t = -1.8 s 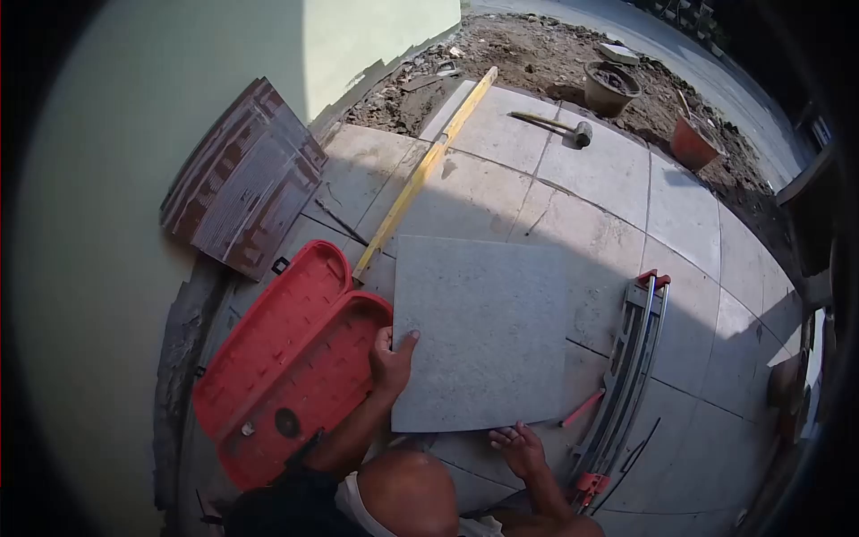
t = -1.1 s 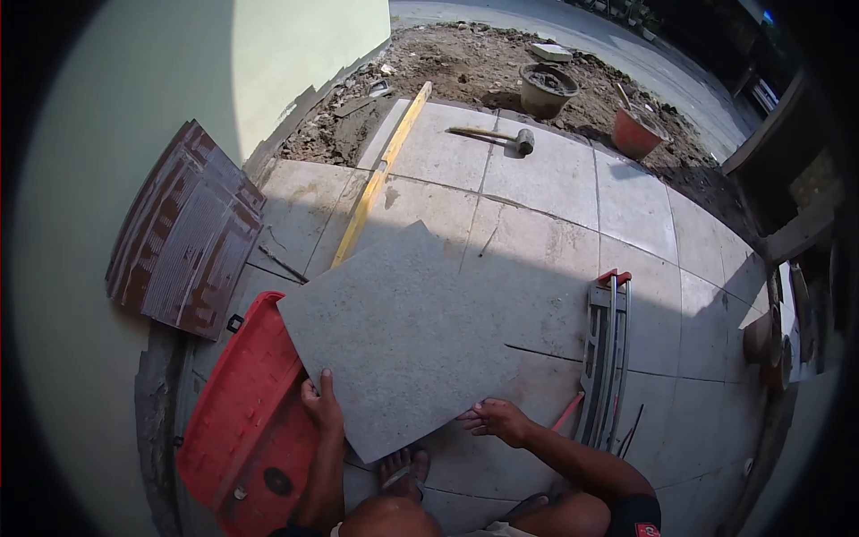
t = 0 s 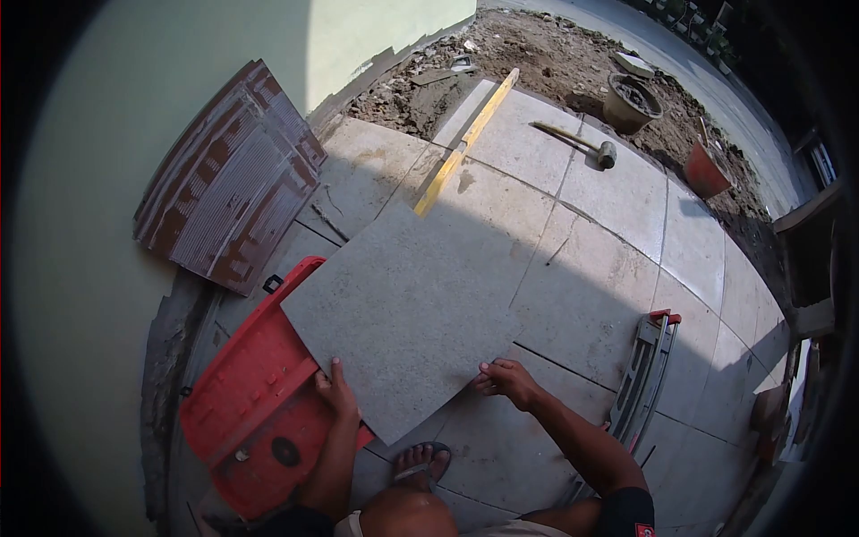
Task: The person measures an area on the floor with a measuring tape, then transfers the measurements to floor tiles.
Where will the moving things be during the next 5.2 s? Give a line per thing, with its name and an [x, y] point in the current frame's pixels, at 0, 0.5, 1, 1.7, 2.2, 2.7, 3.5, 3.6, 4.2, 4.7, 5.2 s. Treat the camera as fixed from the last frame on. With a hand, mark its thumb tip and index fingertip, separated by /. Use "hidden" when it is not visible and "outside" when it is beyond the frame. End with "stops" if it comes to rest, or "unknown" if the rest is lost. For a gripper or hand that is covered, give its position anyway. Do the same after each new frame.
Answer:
grey square floor tile: [400, 322] [398, 326] [400, 323] [349, 375] [344, 370] [336, 377] [336, 377] [336, 377] hidden hidden hidden
red tape measure: hidden hidden hidden [430, 295] [428, 293] [595, 411] hidden hidden hidden hidden hidden
left hand: [334, 361]/[335, 361] [335, 359]/[337, 361] [332, 366]/[346, 367] [285, 418]/[294, 420] [291, 419]/[288, 425] [342, 460]/[330, 439] unknown
right hand: [482, 364]/[480, 375] [489, 370]/[488, 377] [522, 363]/[522, 361] [455, 382]/[453, 392] [432, 309]/[439, 273] [581, 429]/[584, 400] unknown

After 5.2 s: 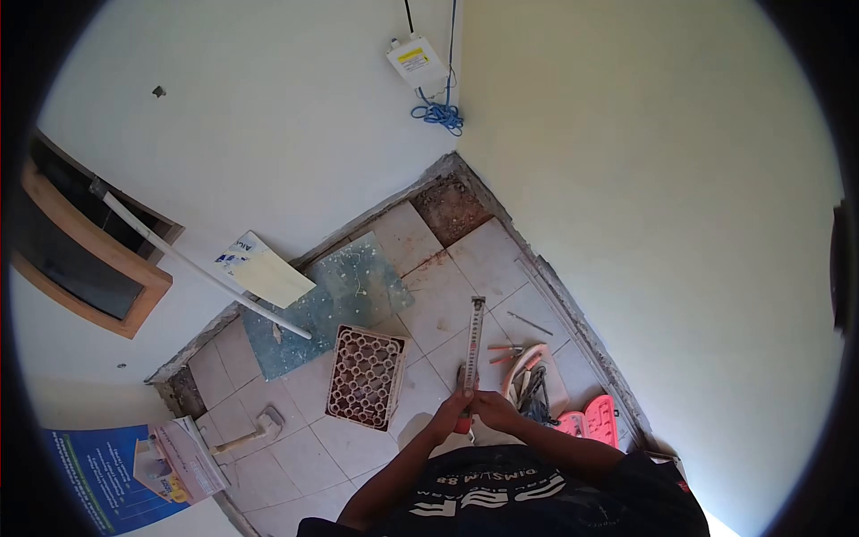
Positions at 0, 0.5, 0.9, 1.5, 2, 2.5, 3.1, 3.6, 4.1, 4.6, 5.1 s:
red tape measure: [464, 422] [476, 280] [453, 237] [461, 263] stops
left hand: [467, 395]/[477, 398] [460, 255]/[463, 258] [434, 208]/[433, 212] [419, 210]/[420, 214] stops
right hand: [469, 401]/[465, 405] [468, 267]/[468, 274] [446, 230]/[447, 236] [457, 271]/[459, 278] [459, 265]/[460, 272] stops

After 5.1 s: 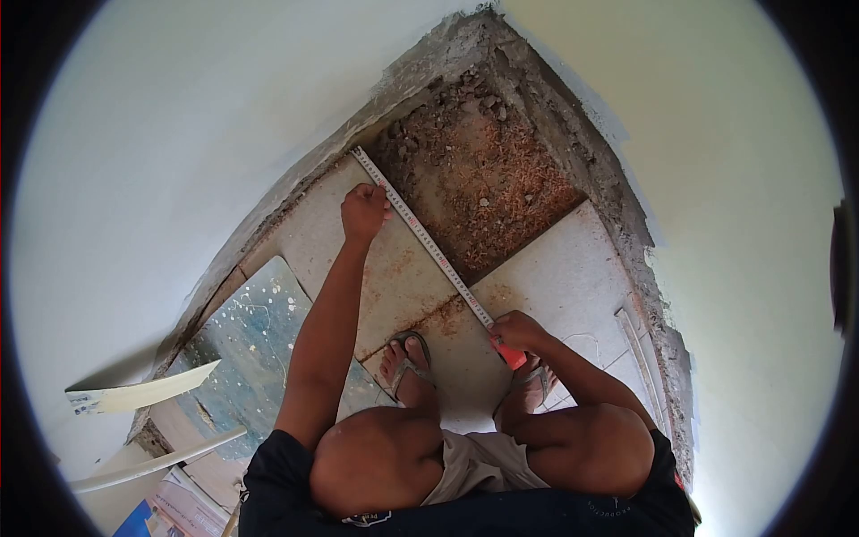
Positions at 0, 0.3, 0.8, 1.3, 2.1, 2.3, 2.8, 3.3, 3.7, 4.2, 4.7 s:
red tape measure: [510, 353] [510, 352] [572, 322] [607, 280] [600, 276] [601, 275] [602, 274] [603, 273] [603, 274] [602, 274] [583, 339]
left hand: [381, 188]/[383, 197] [381, 189]/[383, 198] [449, 149]/[451, 159] [499, 111]/[501, 116] [501, 105]/[502, 111] [502, 106]/[502, 110] [502, 106]/[502, 112] [499, 106]/[504, 112] [501, 106]/[505, 114] [500, 106]/[504, 113] [506, 166]/[505, 167]
right hand: [490, 327]/[496, 342] [489, 329]/[496, 342] [556, 294]/[559, 305] [598, 250]/[601, 258] [596, 256]/[595, 261] [597, 257]/[597, 260] [599, 251]/[600, 259] [599, 247]/[604, 256] [600, 251]/[606, 258] [601, 247]/[604, 257] [571, 299]/[565, 320]

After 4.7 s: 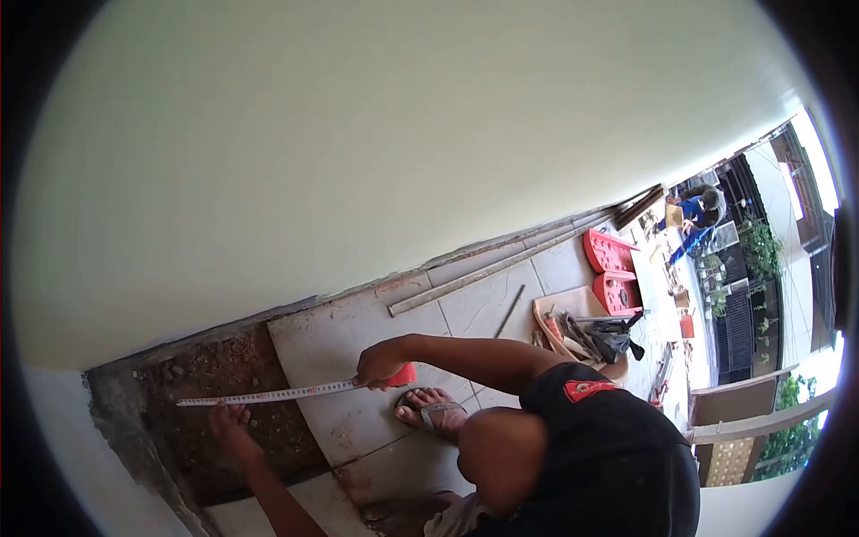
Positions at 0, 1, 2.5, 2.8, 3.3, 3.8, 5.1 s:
red tape measure: [399, 375] [356, 471] [323, 527] [319, 512] [314, 487] [320, 499] [329, 493]
left hand: [219, 405]/[222, 401] [337, 449]/[352, 447] [335, 499]/[331, 502] [326, 485]/[331, 494] [320, 476]/[319, 490] [326, 489]/[321, 496] [344, 494]/[325, 490]
right hand: [352, 385]/[374, 388] [357, 414]/[365, 411] [323, 409]/[335, 415] [333, 364]/[345, 384] [329, 372]/[347, 389] [736, 317]/[702, 304] [325, 406]/[353, 407]

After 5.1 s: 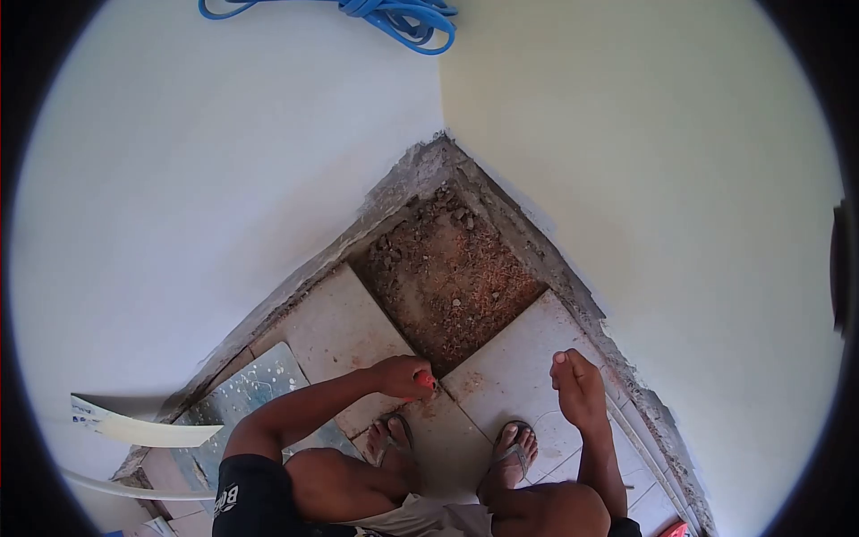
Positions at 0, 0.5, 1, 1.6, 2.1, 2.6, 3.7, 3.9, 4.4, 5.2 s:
red tape measure: [425, 383] [459, 388] [496, 378] [487, 381] [465, 399] [468, 385] [412, 400] stops
left hand: [432, 395]/[423, 378] [472, 366]/[480, 375] [490, 352]/[499, 379] [486, 362]/[490, 365] [484, 372]/[488, 370] [486, 403]/[477, 366] [431, 397]/[423, 390] [433, 400]/[426, 386] [428, 392]/[424, 384] [430, 397]/[426, 391]
right hand: [560, 355]/[558, 378] [462, 408]/[474, 380] [481, 388]/[495, 372] [469, 394]/[483, 378] [481, 376]/[470, 383] [489, 376]/[494, 377] [530, 299]/[531, 315] stops

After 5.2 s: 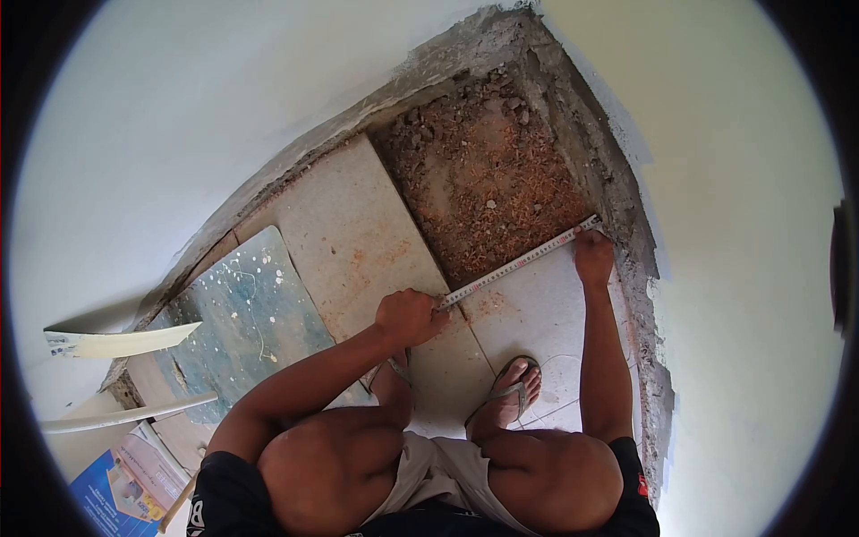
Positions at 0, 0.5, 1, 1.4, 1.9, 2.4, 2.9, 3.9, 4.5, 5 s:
red tape measure: [421, 314] [421, 313] [421, 312] [421, 312] [421, 313] [420, 313] [420, 312] [392, 298] [328, 161] [337, 158]
left hand: [444, 317]/[438, 306] [442, 316]/[437, 306] [445, 317]/[438, 306] [445, 316]/[437, 307] [446, 316]/[440, 305] [446, 316]/[440, 306] [443, 315]/[437, 309] [414, 292]/[412, 280] [353, 155]/[347, 141] [351, 151]/[347, 156]
right hand: [577, 229]/[578, 242] [577, 229]/[578, 243] [578, 228]/[579, 242] [577, 229]/[579, 241] [578, 228]/[579, 242] [577, 228]/[579, 242] [577, 229]/[581, 243] [571, 186]/[566, 201] [493, 80]/[492, 87] [497, 84]/[494, 86]

